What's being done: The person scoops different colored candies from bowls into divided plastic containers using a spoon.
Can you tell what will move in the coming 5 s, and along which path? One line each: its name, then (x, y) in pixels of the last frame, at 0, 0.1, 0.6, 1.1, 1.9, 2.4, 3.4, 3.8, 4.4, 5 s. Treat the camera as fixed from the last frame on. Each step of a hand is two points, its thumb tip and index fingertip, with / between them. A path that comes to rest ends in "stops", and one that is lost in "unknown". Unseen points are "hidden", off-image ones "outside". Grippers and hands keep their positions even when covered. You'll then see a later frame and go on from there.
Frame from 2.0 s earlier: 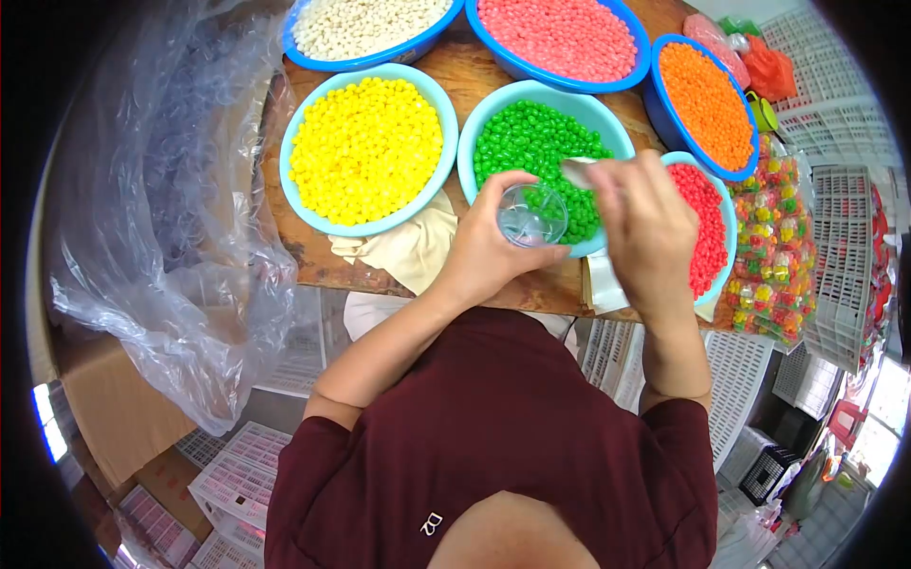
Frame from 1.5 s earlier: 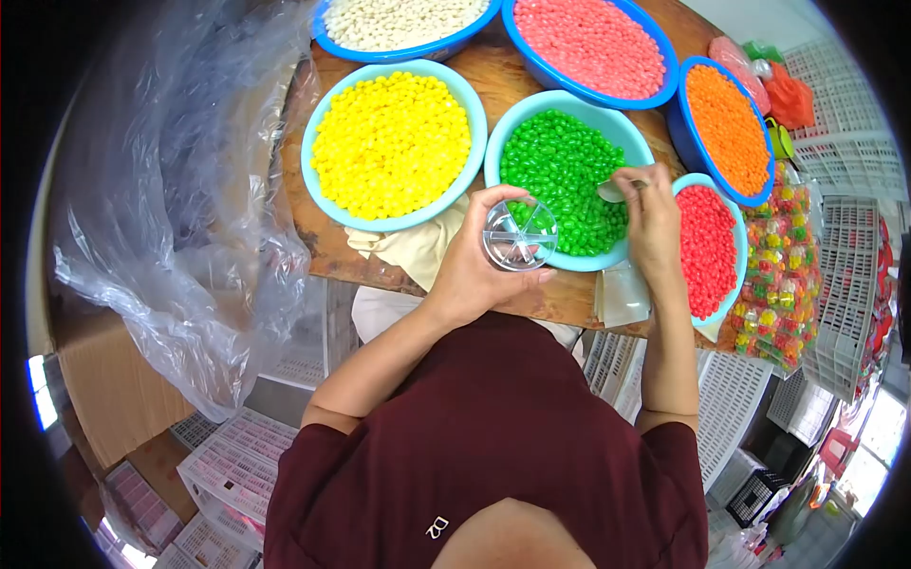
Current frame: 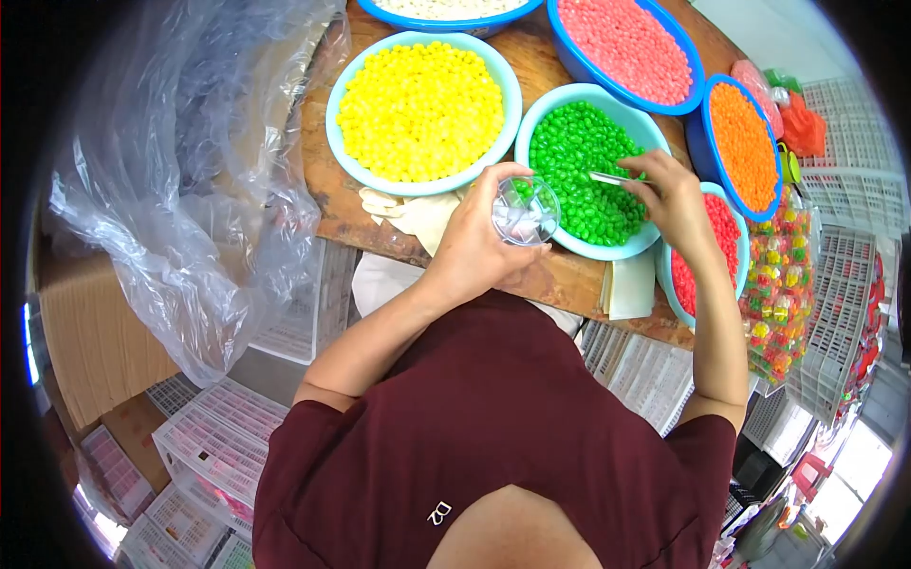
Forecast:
small white plastic spoon: (613, 179) (617, 191) (616, 125) (463, 73) (416, 89) (369, 83) outside (431, 35) outside (628, 54)
clear round divided container: (525, 211) (520, 212) (444, 216) (390, 207) (377, 155) (399, 138) (397, 94) (400, 92) (454, 97) (500, 113)
left hand: (544, 249)/(527, 176) (545, 252)/(524, 176) (475, 254)/(438, 179) (430, 232)/(380, 167) (414, 178)/(356, 116) (436, 161)/(376, 99) (430, 116)/(385, 72) (439, 106)/(376, 62) (492, 120)/(450, 68) (535, 149)/(502, 79)
right hand: (630, 187)/(624, 180) (637, 201)/(632, 198) (622, 139)/(634, 135) (454, 61)/(460, 71) (430, 57)/(429, 70) (374, 83)/(380, 77) outside (444, 0)/(441, 18) outside (648, 46)/(638, 50)

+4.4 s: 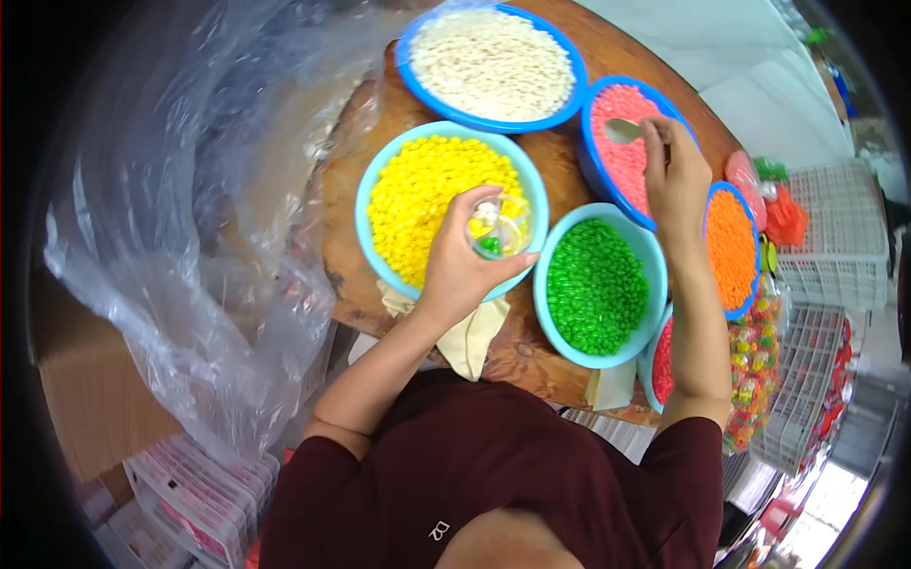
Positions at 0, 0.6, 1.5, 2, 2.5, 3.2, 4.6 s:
small white plastic spoon: (633, 131) (641, 164) (643, 191) (593, 275) (703, 343) (695, 359) (683, 365)
clear round divided container: (500, 226) (539, 250) (557, 266) (563, 283) (604, 339) (650, 369) (642, 355)
left hand: (532, 258)/(498, 192) (563, 286)/(545, 214) (571, 304)/(557, 225) (580, 321)/(564, 247) (607, 378)/(621, 311) (649, 405)/(666, 340) (642, 390)/(653, 329)
right hand: (645, 130)/(646, 123) (661, 158)/(651, 160) (670, 182)/(659, 188) (602, 276)/(609, 267) (713, 345)/(710, 342) (712, 361)/(706, 359) (676, 366)/(683, 360)

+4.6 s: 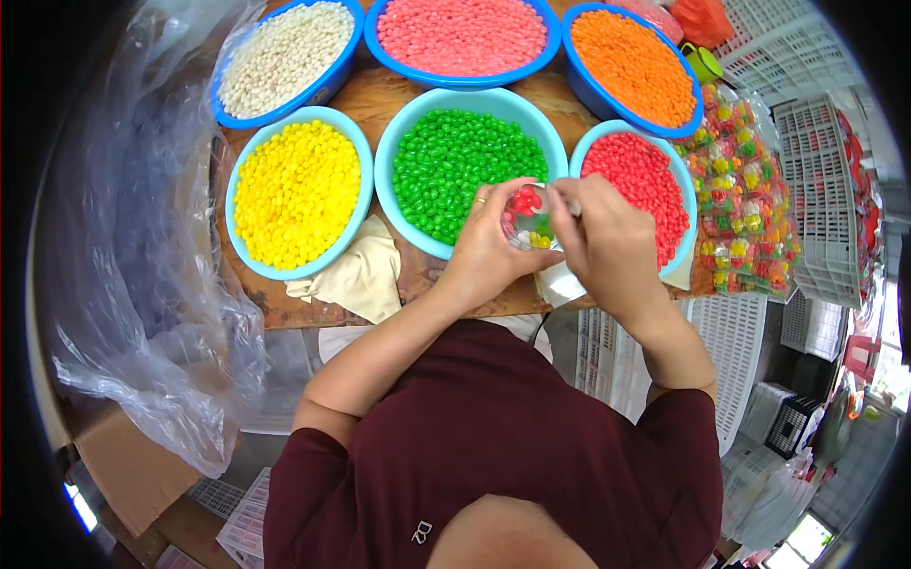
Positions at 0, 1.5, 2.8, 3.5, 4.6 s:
small white plastic spoon: (564, 201) (611, 92) hidden hidden hidden
clear round divided container: (534, 218) (505, 194) (602, 289) (804, 204) hidden
left hand: (560, 260)/(531, 182) (531, 229)/(501, 154) (599, 358)/(591, 160) (534, 257)/(526, 198) (182, 183)/(159, 175)
right hand: (553, 207)/(557, 193) (640, 77)/(630, 84) (601, 332)/(596, 245) (795, 213)/(810, 193) (767, 185)/(765, 176)

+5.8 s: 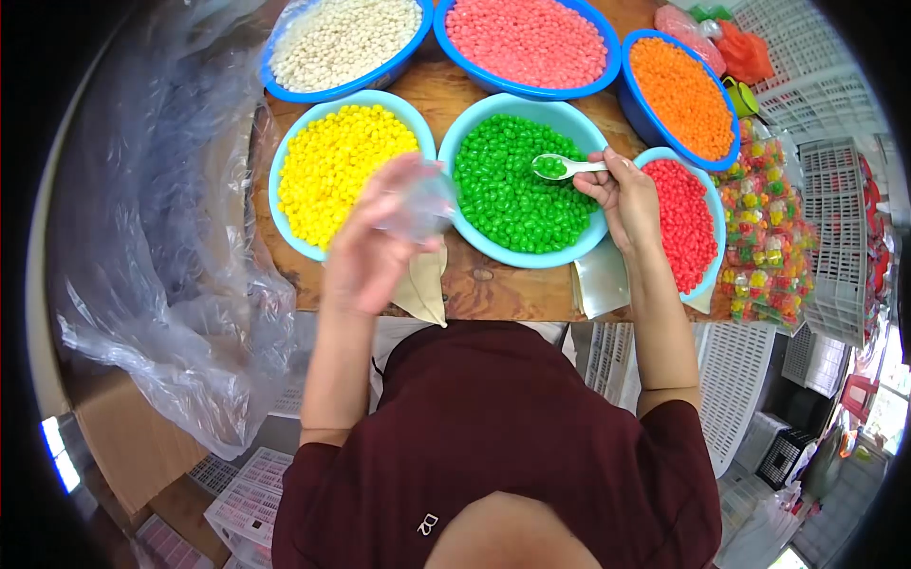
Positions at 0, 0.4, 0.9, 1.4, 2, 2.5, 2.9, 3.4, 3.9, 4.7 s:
small white plastic spoon: (571, 166) (562, 172) (513, 194) (658, 173) (686, 230) (691, 233) (689, 228) (614, 211) (486, 225) (372, 147)
clear round divided container: (419, 203) (495, 218) (501, 211) (516, 231) (563, 239) (569, 244) (574, 241) (556, 243) (494, 238) (337, 273)
left hand: (382, 199)/(414, 152) (519, 252)/(494, 178) (533, 251)/(493, 176) (543, 270)/(523, 194) (581, 286)/(565, 197) (591, 292)/(577, 205) (595, 288)/(576, 196) (574, 284)/(560, 203) (535, 275)/(503, 199) (369, 301)/(325, 237)
right hand: (610, 150)/(592, 157) (607, 144)/(583, 155) (522, 186)/(525, 180) (692, 175)/(677, 174) (716, 227)/(700, 226) (720, 229)/(704, 229) (720, 226)/(706, 224) (661, 189)/(636, 192) (511, 264)/(494, 245) (380, 113)/(380, 128)

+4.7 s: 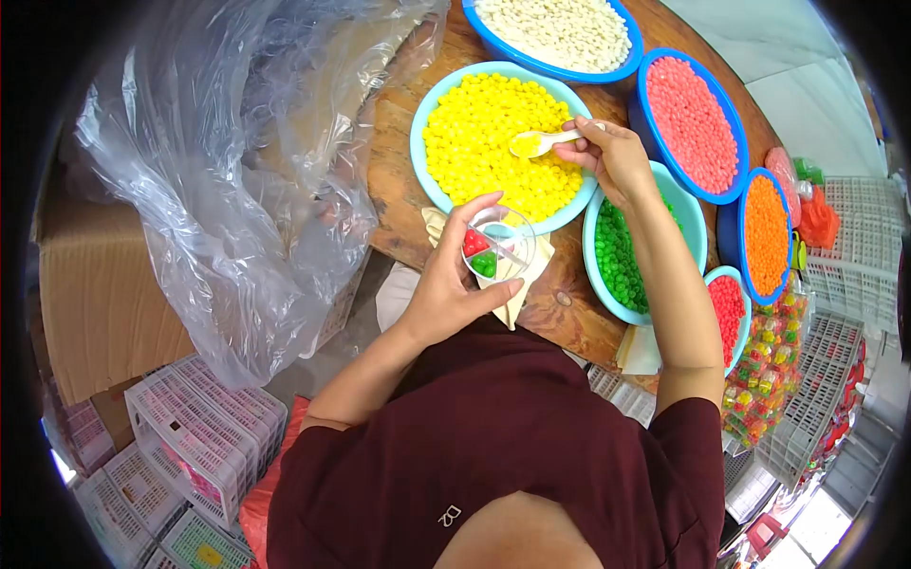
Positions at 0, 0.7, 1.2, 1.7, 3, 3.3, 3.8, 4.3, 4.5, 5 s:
small white plastic spoon: (549, 139) (526, 160) (639, 83) (690, 139) (585, 151) (596, 152) (710, 122) (567, 37) (554, 37) (586, 39)
clear round divided container: (497, 245) (503, 200) (518, 192) (560, 198) (557, 184) (556, 183) (554, 176) (548, 165) (529, 156) (525, 152)
left hand: (526, 291)/(495, 200) (539, 237)/(494, 167) (555, 233)/(517, 157) (590, 242)/(564, 162) (587, 220)/(551, 143) (591, 222)/(553, 145) (594, 215)/(562, 140) (581, 213)/(555, 119) (557, 196)/(526, 109) (561, 193)/(527, 122)
right hand: (580, 118)/(566, 128) (549, 129)/(540, 138) (655, 94)/(654, 86) (703, 131)/(692, 132) (610, 125)/(603, 135) (627, 125)/(612, 138) (739, 122)/(724, 121) (579, 17)/(573, 25) (566, 21)/(557, 28) (612, 29)/(599, 33)

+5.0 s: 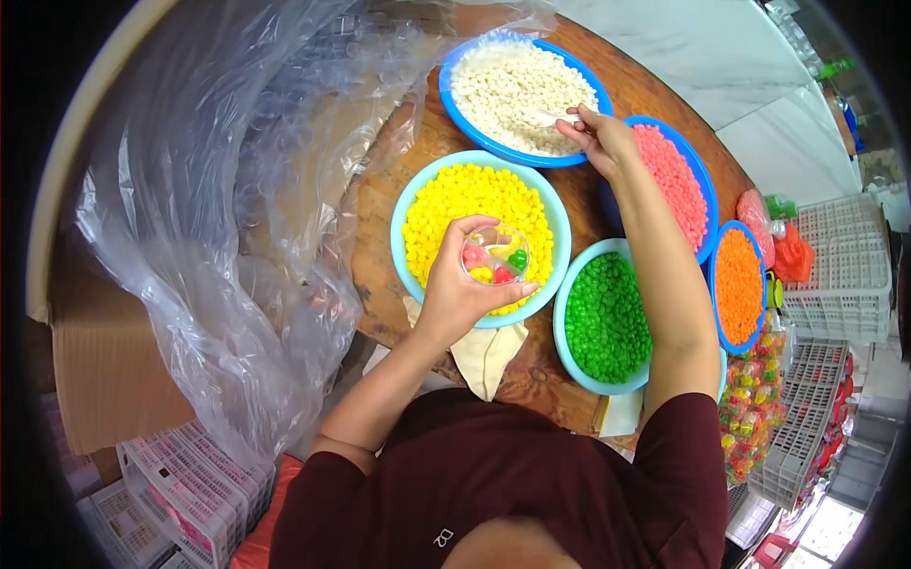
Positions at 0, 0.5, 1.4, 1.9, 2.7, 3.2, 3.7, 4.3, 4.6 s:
small white plastic spoon: (557, 118) (557, 218) (744, 284) (733, 301) (663, 333) hidden hidden hidden hidden
clear round divided container: (495, 255) (518, 267) (596, 327) (632, 347) (622, 355) (618, 363) (664, 463) (711, 464) hidden
left hand: (528, 292)/(497, 224) (546, 299)/(511, 227) (611, 366)/(607, 298) (638, 382)/(645, 318) (628, 386)/(636, 323) (624, 400)/(632, 322) (643, 495)/(697, 390) (644, 442)/(662, 419) (637, 389)/(647, 369)
right hand: (581, 106)/(570, 110) (588, 185)/(573, 197) (756, 277)/(754, 280) (750, 304)/(743, 304) (695, 317)/(678, 321) (681, 366)/(690, 373) (643, 490)/(678, 441) (707, 458)/(722, 468) (705, 464)/(714, 474)

